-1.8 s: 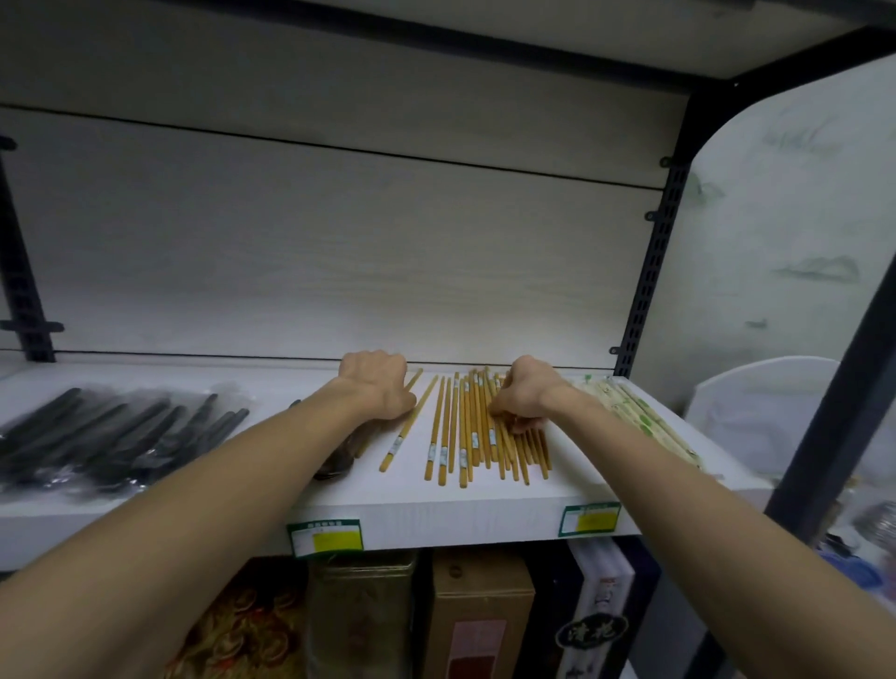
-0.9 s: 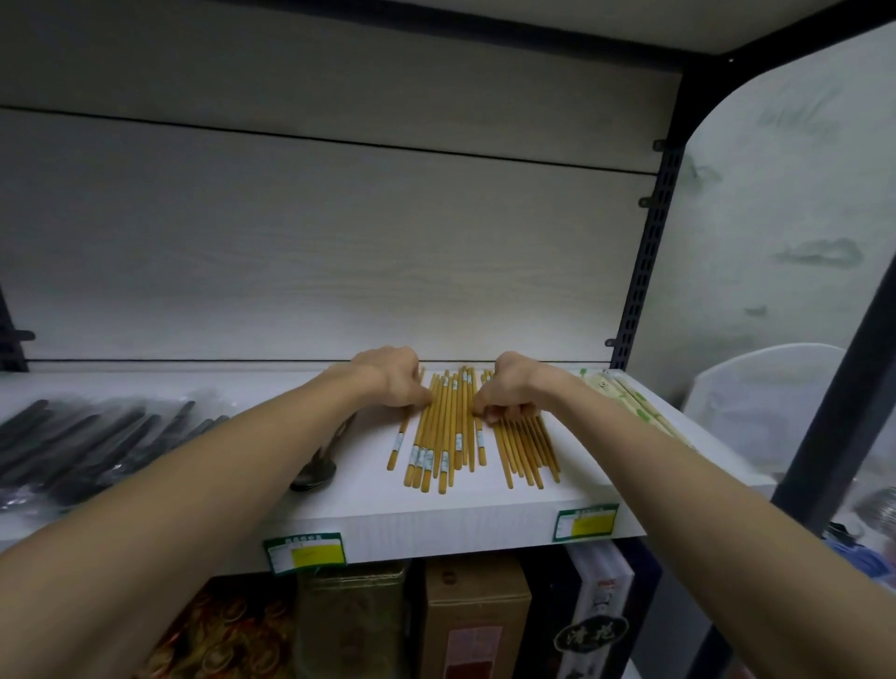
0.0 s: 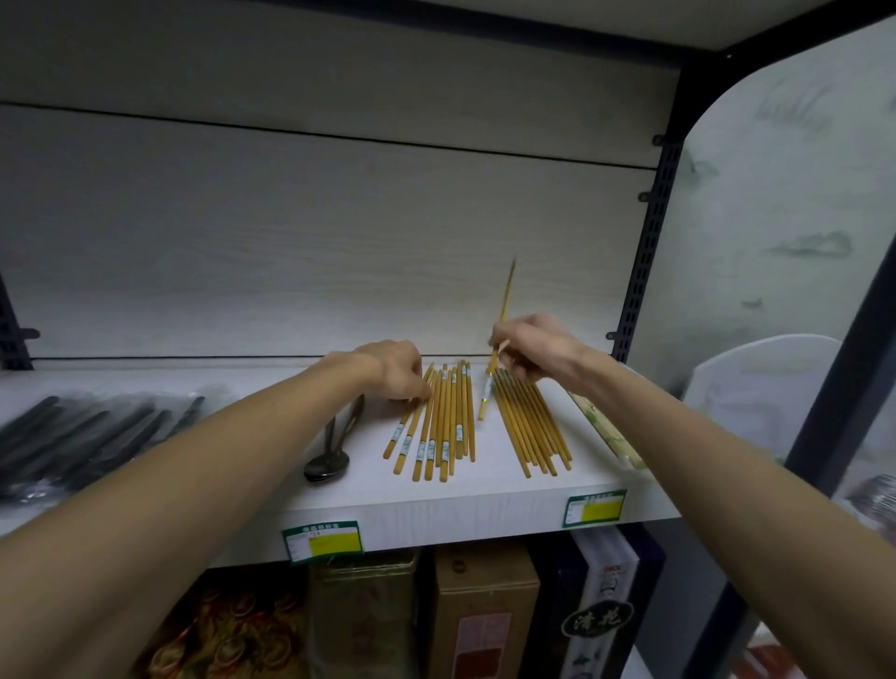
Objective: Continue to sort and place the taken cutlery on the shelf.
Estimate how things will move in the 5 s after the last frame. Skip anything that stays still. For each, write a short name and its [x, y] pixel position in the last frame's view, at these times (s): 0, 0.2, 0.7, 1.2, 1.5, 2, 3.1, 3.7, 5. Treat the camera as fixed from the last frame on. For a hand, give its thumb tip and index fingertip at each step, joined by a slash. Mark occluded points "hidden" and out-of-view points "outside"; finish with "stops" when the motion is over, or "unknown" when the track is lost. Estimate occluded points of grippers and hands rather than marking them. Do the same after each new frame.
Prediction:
bunch of yellow wooden chopsticks: [483, 424] [488, 422] [469, 427] [467, 427] [472, 427] [470, 429] [504, 421] [475, 433] [500, 430]
single yellow chopstick: hidden hidden hidden hidden hidden [471, 432] [493, 314] hidden hidden
right hand: [497, 342]/[496, 357] [503, 349]/[494, 346] [463, 387]/[464, 390] [463, 394]/[465, 398] [452, 387]/[474, 391] [455, 397]/[474, 404] [493, 332]/[483, 328] [444, 400]/[448, 400] [442, 406]/[468, 398]

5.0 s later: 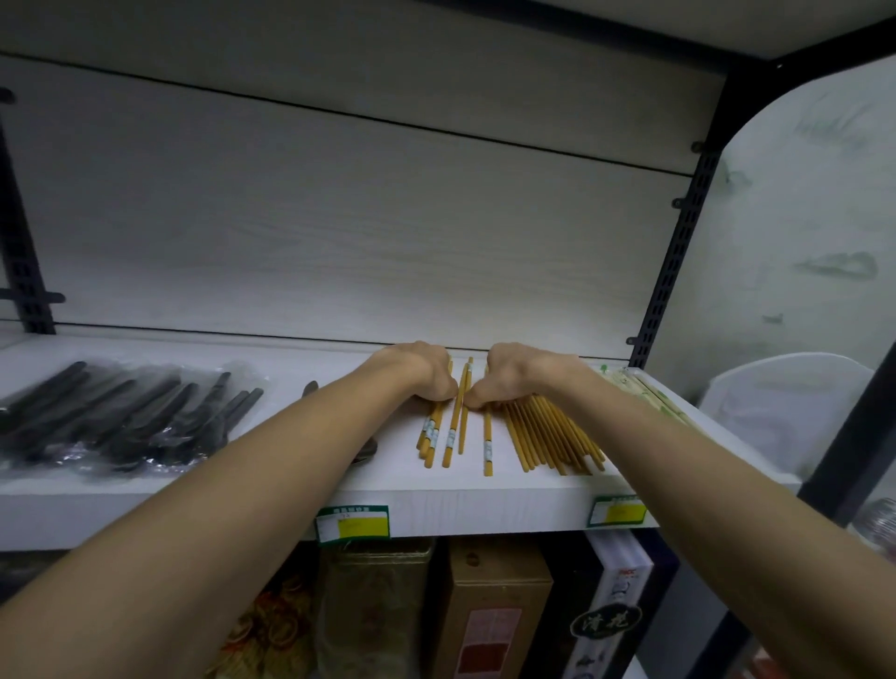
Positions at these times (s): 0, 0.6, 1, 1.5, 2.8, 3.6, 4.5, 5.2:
bunch of yellow wooden chopsticks: [525, 427] [536, 419] [532, 425] [518, 439] [528, 427] [544, 418] [522, 439] [522, 422]
single yellow chopstick: [487, 431] [522, 332] [509, 390] hidden hidden hidden hidden hidden
pair of yellow chopsticks: hidden hidden hidden hidden [468, 424] [525, 295] [499, 410] hidden
few yellow chopsticks: hidden hidden hidden [441, 420] [432, 418] [439, 292] [479, 358] [473, 419]
left hand: [456, 388]/[437, 380] [469, 381]/[436, 377] [462, 382]/[434, 389] [446, 391]/[435, 392] [448, 385]/[431, 383] [465, 277]/[474, 297] [475, 363]/[490, 356] [449, 386]/[458, 378]
right hand: [466, 400]/[492, 393] [527, 321]/[524, 334] [509, 369]/[492, 359] [473, 392]/[469, 395] [449, 405]/[470, 397] [518, 294]/[527, 311] [494, 398]/[474, 389] [533, 376]/[531, 374]

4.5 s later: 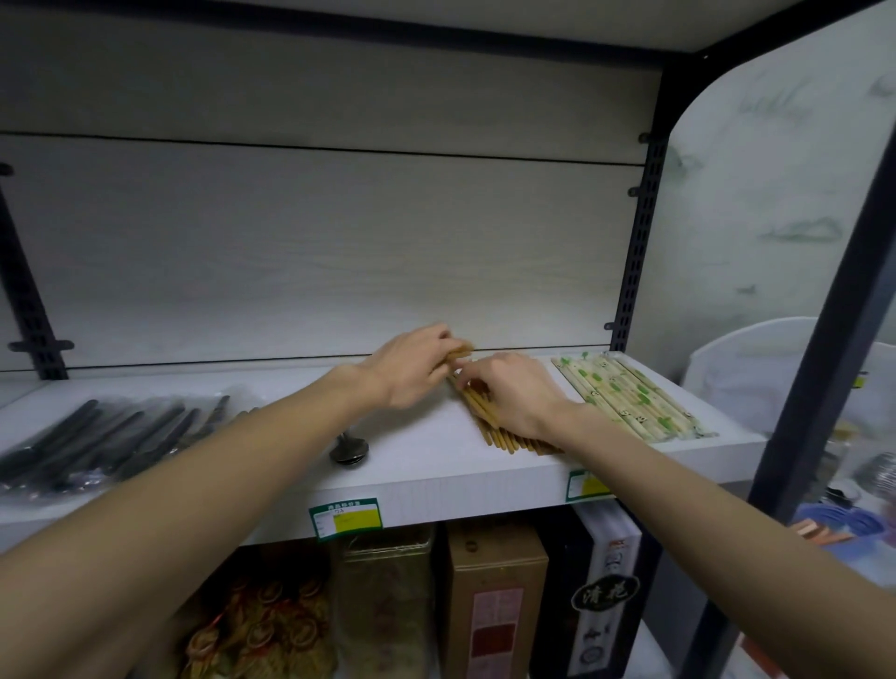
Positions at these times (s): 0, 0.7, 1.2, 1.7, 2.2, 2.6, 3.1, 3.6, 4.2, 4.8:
bunch of yellow wooden chopsticks: [501, 427] [501, 412] [503, 407] [503, 410] [484, 415] [486, 414] [487, 424] [485, 427] [492, 418] [506, 414]
few yellow chopsticks: [456, 357] [458, 415] hidden hidden hidden hidden hidden hidden hidden hidden
left hand: [453, 362]/[467, 354] [432, 386]/[441, 378] [467, 373]/[449, 380] [475, 366]/[457, 382] [479, 374]/[455, 375] [458, 363]/[443, 352] [470, 371]/[466, 370] [479, 381]/[471, 362] [496, 395]/[486, 373] [506, 399]/[495, 377]
right hand: [473, 392]/[455, 386] [509, 369]/[508, 367] [517, 378]/[539, 371] [498, 383]/[515, 377] [485, 388]/[501, 383] [498, 369]/[514, 377] [492, 373]/[496, 382] [492, 382]/[489, 378] [502, 396]/[496, 384] [516, 398]/[514, 381]

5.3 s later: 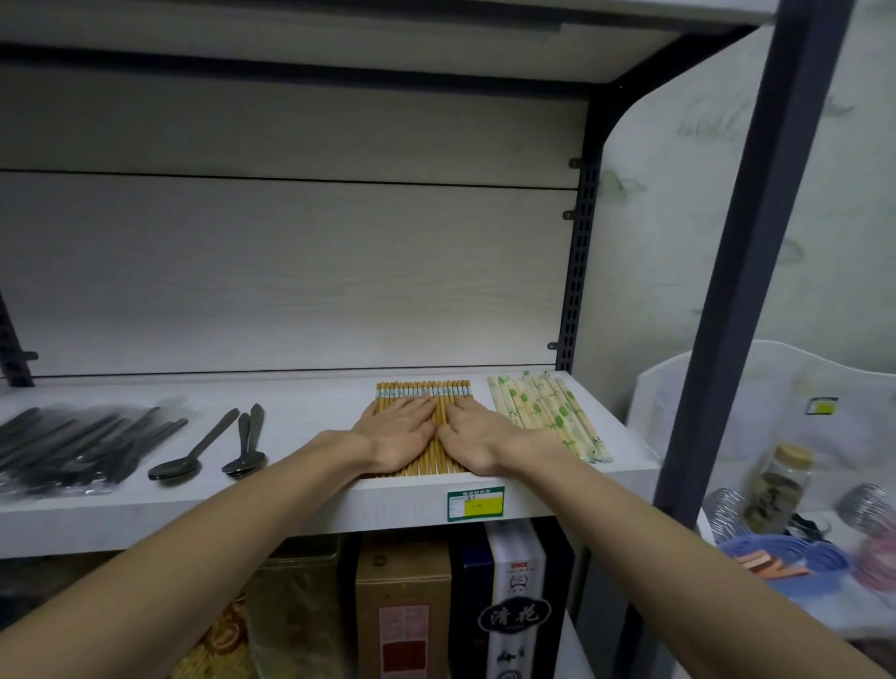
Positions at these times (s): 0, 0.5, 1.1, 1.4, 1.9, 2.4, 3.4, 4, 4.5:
bunch of yellow wooden chopsticks: [428, 431] [467, 427] [457, 418] [459, 417] [457, 420] [456, 420] [449, 420] [453, 426] [459, 426]
left hand: [431, 416]/[433, 394] [462, 416]/[461, 393] [534, 420]/[520, 396] [542, 425]/[523, 396] [536, 420]/[512, 399] [545, 432]/[522, 404] [520, 408]/[501, 385] [443, 405]/[421, 385] [457, 410]/[437, 396]
right hand: [443, 419]/[451, 408] [520, 401]/[537, 395] [531, 409]/[543, 393] [536, 411]/[546, 395] [540, 410]/[547, 398] [541, 413]/[549, 406] [527, 405]/[526, 391] [458, 405]/[472, 398] [467, 407]/[482, 398]

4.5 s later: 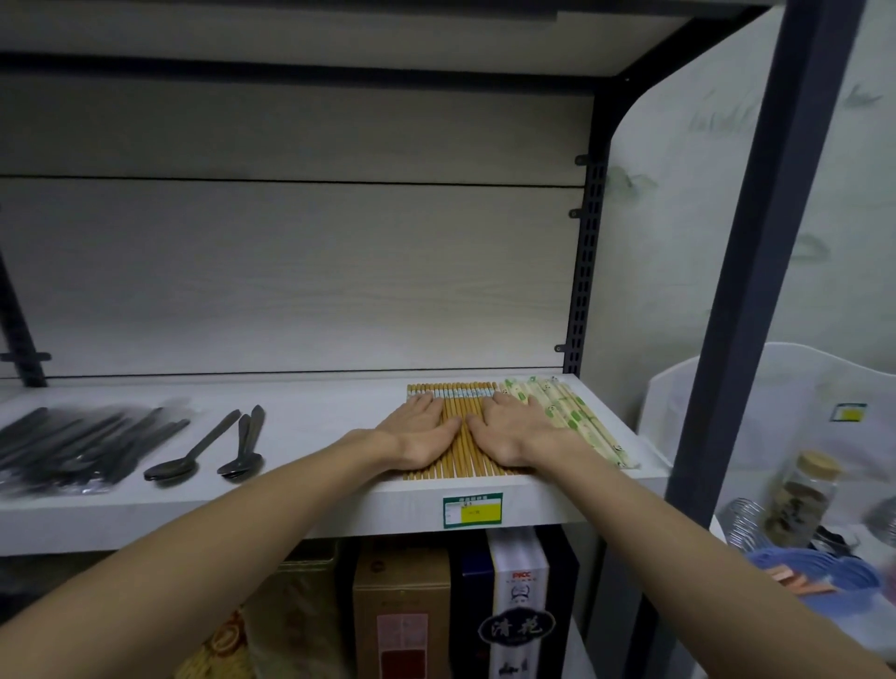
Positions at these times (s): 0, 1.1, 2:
stacked dark metal spoons: [245, 449] [237, 449] [223, 454]
left hand: [458, 413]/[439, 398] [217, 423]/[187, 437] [171, 424]/[176, 388]
right hand: [468, 410]/[485, 401] [223, 426]/[266, 443] [235, 423]/[285, 403]

